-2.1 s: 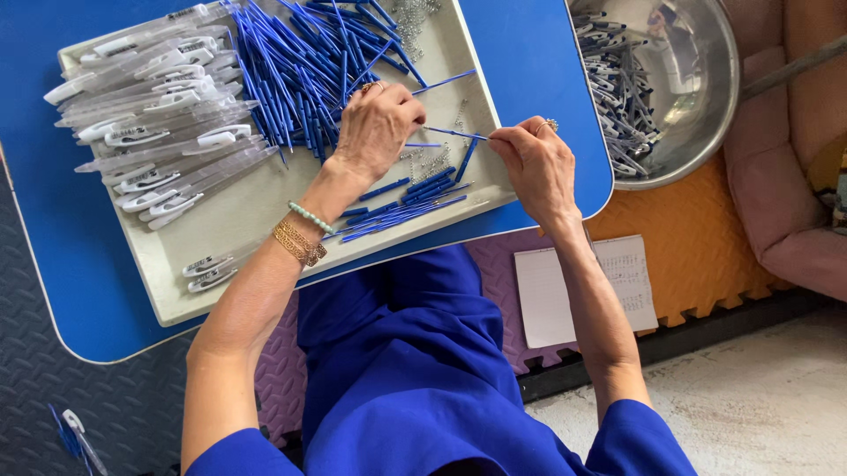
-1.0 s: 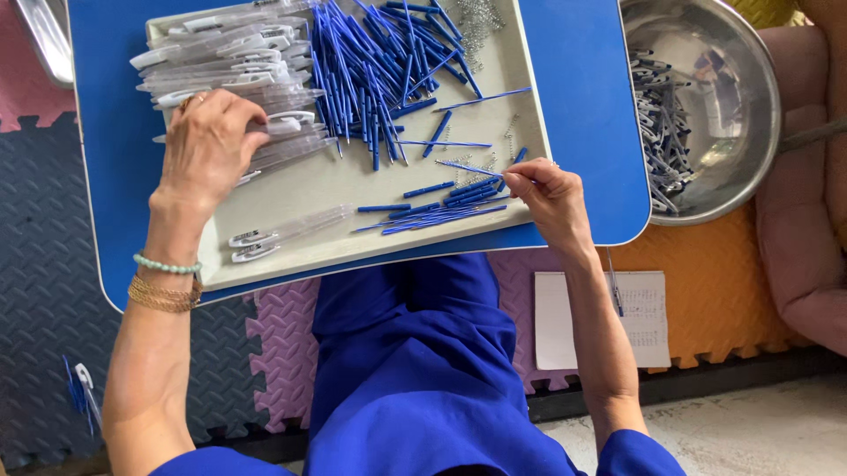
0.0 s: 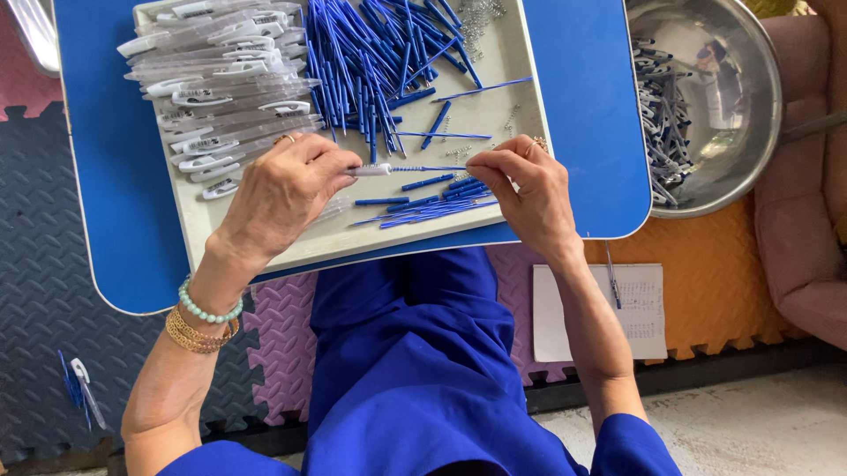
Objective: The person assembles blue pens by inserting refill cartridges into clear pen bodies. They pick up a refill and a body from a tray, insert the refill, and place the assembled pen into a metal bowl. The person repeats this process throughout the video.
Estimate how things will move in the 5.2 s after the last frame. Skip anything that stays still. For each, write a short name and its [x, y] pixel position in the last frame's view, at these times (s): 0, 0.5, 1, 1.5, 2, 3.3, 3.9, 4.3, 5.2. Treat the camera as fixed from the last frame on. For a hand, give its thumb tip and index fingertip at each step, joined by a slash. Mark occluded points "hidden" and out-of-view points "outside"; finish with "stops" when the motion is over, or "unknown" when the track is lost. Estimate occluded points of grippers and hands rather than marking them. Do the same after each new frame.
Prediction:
thin blue ink refill: [439, 168] [357, 176] [345, 204] hidden hidden hidden hidden hidden hidden
clear pen body with white clip: [339, 172] [357, 176] [347, 178] [367, 172] [377, 171] [363, 177] [379, 183] [386, 190] [391, 195]
blue pen plunger: hidden hidden hidden [406, 133] [400, 164] [407, 176] [448, 159] [455, 163] [449, 172]
left hand: [350, 176]/[355, 163] [364, 182]/[365, 163] [355, 180]/[341, 122] [372, 183]/[376, 136] [405, 186]/[400, 152] [387, 182]/[383, 171] [404, 193]/[404, 175] [413, 208]/[415, 176] [410, 209]/[418, 186]
right hand: [474, 164]/[471, 163] [432, 138]/[426, 119] [409, 142]/[411, 132] [424, 149]/[416, 134] [400, 187]/[415, 128] [421, 176]/[425, 170] [480, 150]/[481, 142] [458, 155]/[461, 143] [439, 171]/[439, 164]

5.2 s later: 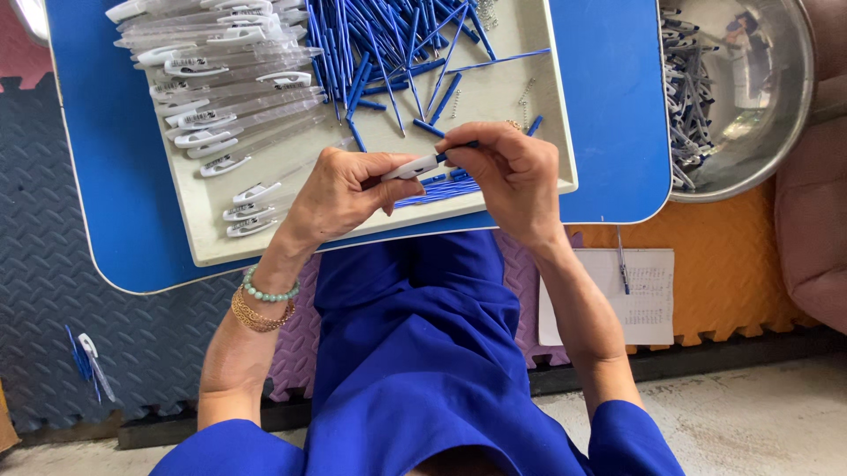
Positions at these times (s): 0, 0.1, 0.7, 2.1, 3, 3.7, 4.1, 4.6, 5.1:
clear pen body with white clip: [396, 173] [397, 172] [433, 161] [695, 173] hidden hidden hidden hidden hidden
thin blue ink refill: hidden hidden hidden hidden [557, 100] [544, 99] [537, 105] [533, 113] [494, 153]
small metal spring: hidden hidden hidden hidden hidden hidden [470, 116] [469, 124] [431, 169]
left hand: [415, 188]/[425, 164] [420, 187]/[429, 160] [454, 187]/[462, 153] [408, 109]/[402, 91] [447, 106]/[446, 93] [454, 113]/[454, 112] [465, 116]/[466, 115] [462, 120]/[467, 122] [420, 169]/[417, 152]
right hand: [447, 148]/[447, 140] [449, 144]/[466, 125] [450, 153]/[465, 114] [727, 170]/[778, 177] [561, 78]/[551, 82] [543, 85]/[535, 86] [539, 89]/[530, 88] [536, 96]/[525, 97] [489, 143]/[475, 142]

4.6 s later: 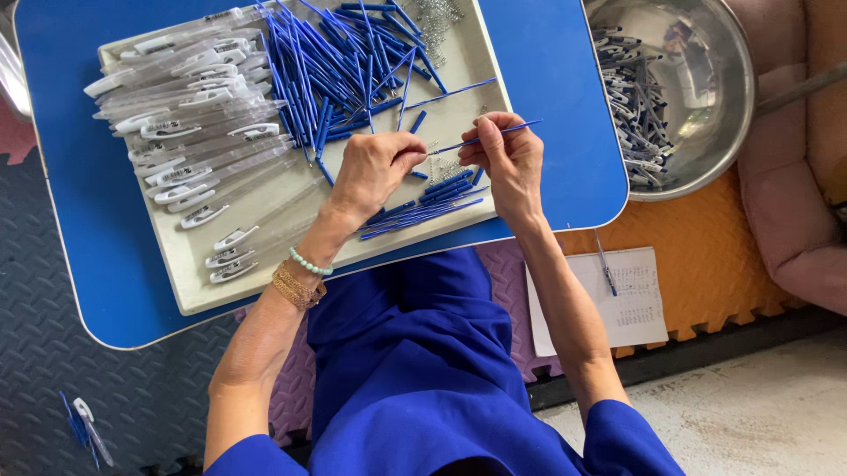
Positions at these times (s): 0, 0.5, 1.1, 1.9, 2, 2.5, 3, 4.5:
thin blue ink refill: [487, 138] [455, 177] [458, 181] [429, 213] [425, 209] hidden hidden hidden
clear pen body with white clip: [254, 227] [254, 227] [238, 195] [315, 188] [312, 189] [342, 201] [357, 212] [360, 213]
blue pen plunger: [410, 172] [410, 172] [410, 172] [410, 172] [410, 172] [410, 172] [410, 172] [432, 173]
small metal spring: [431, 153] [399, 198] [399, 194] [376, 210] [369, 206] hidden hidden hidden
left hand: [424, 151]/[429, 152] [387, 201]/[382, 185] [264, 194]/[255, 179] [307, 185]/[306, 170] [303, 184]/[303, 171] [330, 198]/[333, 186] [382, 214]/[375, 183] [381, 214]/[387, 183]
right hand: [486, 123]/[478, 124] [449, 169]/[437, 170] [451, 173]/[440, 172] [398, 212]/[390, 202] [393, 210]/[386, 202] [365, 224]/[364, 196] [369, 216]/[373, 182] [440, 165]/[432, 159]

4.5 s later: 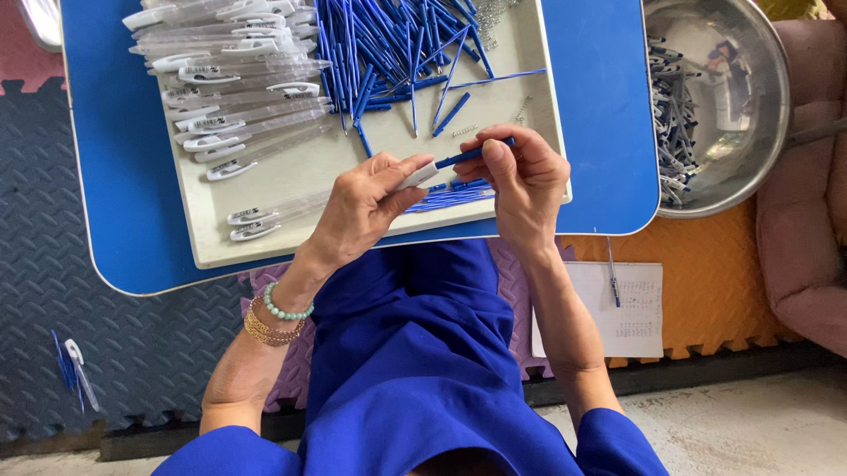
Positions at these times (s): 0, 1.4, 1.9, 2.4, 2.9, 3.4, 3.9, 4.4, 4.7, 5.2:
clear pen body with white clip: [401, 182] [415, 180] [468, 183] [736, 139] [675, 190] hidden hidden hidden hidden hidden
blue pen plunger: [474, 153] [459, 167] [507, 163] [808, 161] hidden hidden hidden hidden hidden hidden
thin blue ink refill: hidden hidden hidden hidden hidden [417, 80] [536, 122] [528, 127] [533, 127] [505, 146]
small metal spring: hidden hidden hidden hidden hidden hidden hidden hidden [462, 143] [450, 164]
left hand: [421, 188]/[432, 156] [438, 192]/[437, 166] [447, 202]/[455, 174] [350, 175]/[347, 151] [408, 142]/[404, 123] [389, 105]/[399, 96] [458, 141]/[460, 124] [460, 139]/[455, 137] [457, 138]/[456, 137] [450, 166]/[459, 158]
right hand: [494, 143]/[484, 136] [452, 177]/[449, 147] [452, 183]/[449, 159] [774, 139]/[763, 134] [667, 185]/[676, 193] [616, 110]/[612, 100] [541, 114]/[536, 113] [539, 114]/[532, 115] [548, 115]/[540, 114] [506, 134]/[502, 136]

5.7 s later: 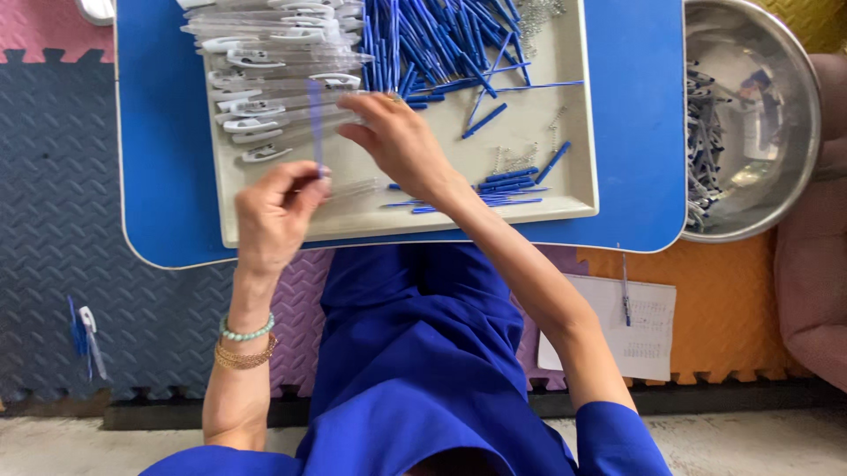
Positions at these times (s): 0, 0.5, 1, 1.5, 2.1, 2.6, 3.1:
thin blue ink refill: [316, 126] [168, 111] [175, 77] [235, 48] [363, 106] hidden hidden
clear pen body with white clip: [302, 122] [314, 134] [346, 150] [350, 139] [383, 133] [390, 132] [433, 163]
blue pen plunger: [484, 120] [484, 120] [484, 120] [484, 120] [484, 120] [481, 131] [487, 161]
left hand: [325, 179]/[324, 169] [259, 145]/[252, 139] [277, 120]/[272, 115] [315, 106]/[312, 97] [398, 132]/[387, 98] [390, 132]/[403, 85] [454, 176]/[464, 149]
right hand: [339, 126]/[339, 101] [374, 142]/[374, 133] [400, 171]/[402, 163] [398, 171]/[398, 167] [422, 169]/[428, 146] [490, 134]/[498, 129] [488, 162]/[497, 149]

